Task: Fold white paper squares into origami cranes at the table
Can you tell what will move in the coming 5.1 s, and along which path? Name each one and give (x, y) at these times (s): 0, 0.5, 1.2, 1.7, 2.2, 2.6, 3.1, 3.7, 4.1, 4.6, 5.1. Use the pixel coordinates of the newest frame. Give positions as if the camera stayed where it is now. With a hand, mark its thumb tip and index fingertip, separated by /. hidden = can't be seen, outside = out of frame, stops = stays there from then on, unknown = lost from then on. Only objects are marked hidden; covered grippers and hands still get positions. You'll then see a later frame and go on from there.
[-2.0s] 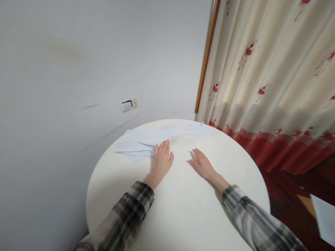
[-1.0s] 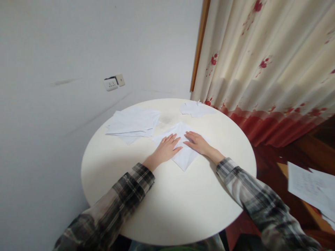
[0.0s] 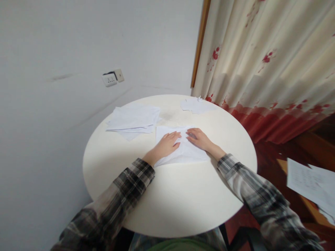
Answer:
white paper square: (182, 144) (182, 141) (184, 141) (184, 140) (184, 140) (184, 140) (184, 140) (184, 140) (183, 139) (183, 136) (184, 134)

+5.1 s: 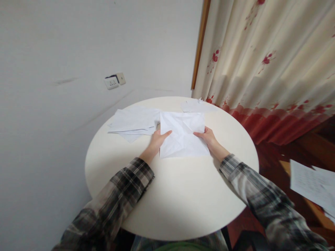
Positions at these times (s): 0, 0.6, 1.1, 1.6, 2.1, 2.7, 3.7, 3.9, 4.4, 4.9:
white paper square: (183, 134) (174, 124) (182, 121) (187, 133) (183, 133) (184, 141) (182, 148) (183, 164) (187, 160) (178, 155)
left hand: (172, 131)/(171, 129) (166, 128)/(162, 122) (167, 128)/(166, 124) (164, 126)/(168, 127) (169, 133)/(171, 131) (166, 134)/(167, 132) (166, 137)/(166, 136) (171, 144)/(171, 143) (176, 138)/(178, 130) unknown
right hand: (194, 133)/(196, 128) (193, 132)/(189, 128) (198, 128)/(198, 125) (201, 130)/(200, 128) (197, 133)/(198, 126) (198, 135)/(197, 133) (207, 121)/(199, 125) (190, 135)/(187, 133) (186, 142)/(187, 140) (188, 135)/(189, 136)

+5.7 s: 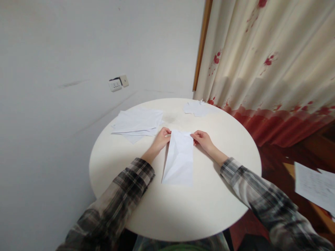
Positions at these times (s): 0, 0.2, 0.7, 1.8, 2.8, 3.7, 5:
white paper square: (179, 158) (179, 157) (179, 159) (179, 159) (179, 160) (179, 160) (187, 160)

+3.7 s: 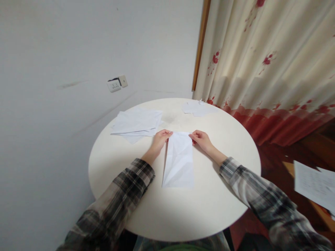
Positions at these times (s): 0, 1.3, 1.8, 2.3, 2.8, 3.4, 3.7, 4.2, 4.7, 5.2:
white paper square: (179, 160) (187, 160) (190, 154) (183, 142) (186, 132) (189, 127) stops
left hand: (173, 133)/(172, 135) (174, 135)/(174, 137) (177, 136)/(173, 135) (166, 130)/(164, 129) (180, 138)/(175, 125) (187, 147)/(187, 147) (186, 145)/(186, 146) (186, 142)/(178, 142) (187, 146)/(187, 144) (187, 149)/(187, 145)
right hand: (189, 135)/(192, 138) (191, 134)/(193, 138) (189, 138)/(190, 137) (189, 138)/(191, 139) (194, 132)/(195, 133) (199, 127)/(200, 129) stops

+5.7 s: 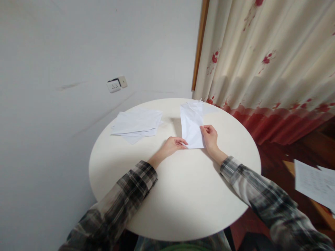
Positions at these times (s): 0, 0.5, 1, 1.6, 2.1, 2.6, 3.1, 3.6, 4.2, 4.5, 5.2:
white paper square: (192, 127) (191, 127) (185, 142) (188, 156) (187, 136) (185, 137) (186, 144) (186, 143) (181, 134) stops
left hand: (187, 149)/(187, 145) (188, 149)/(187, 145) (178, 134)/(181, 140) (184, 143)/(186, 142) (177, 133)/(171, 126) (181, 136)/(181, 136) (176, 138)/(178, 136) (178, 135)/(178, 133) (180, 137)/(177, 132) (181, 137)/(178, 131) (182, 139)/(179, 133)
right hand: (202, 127)/(202, 129) (202, 127)/(202, 129) (191, 137)/(194, 138) (188, 146)/(191, 146) (193, 134)/(196, 133) (192, 136)/(193, 135) (195, 137)/(193, 135) (191, 137)/(192, 134) (189, 138)/(188, 134) stops

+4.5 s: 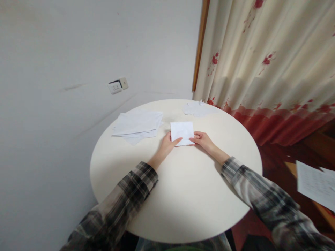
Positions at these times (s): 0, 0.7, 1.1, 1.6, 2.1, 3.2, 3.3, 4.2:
white paper square: (183, 133) (183, 133) (183, 133) (183, 133) (183, 134) (183, 146) stops
left hand: (182, 138)/(179, 132) (183, 140)/(179, 134) (183, 140)/(179, 135) (182, 140)/(180, 136) (181, 138)/(180, 136) (181, 137)/(181, 138) (182, 139)/(181, 140) (180, 137)/(181, 136)

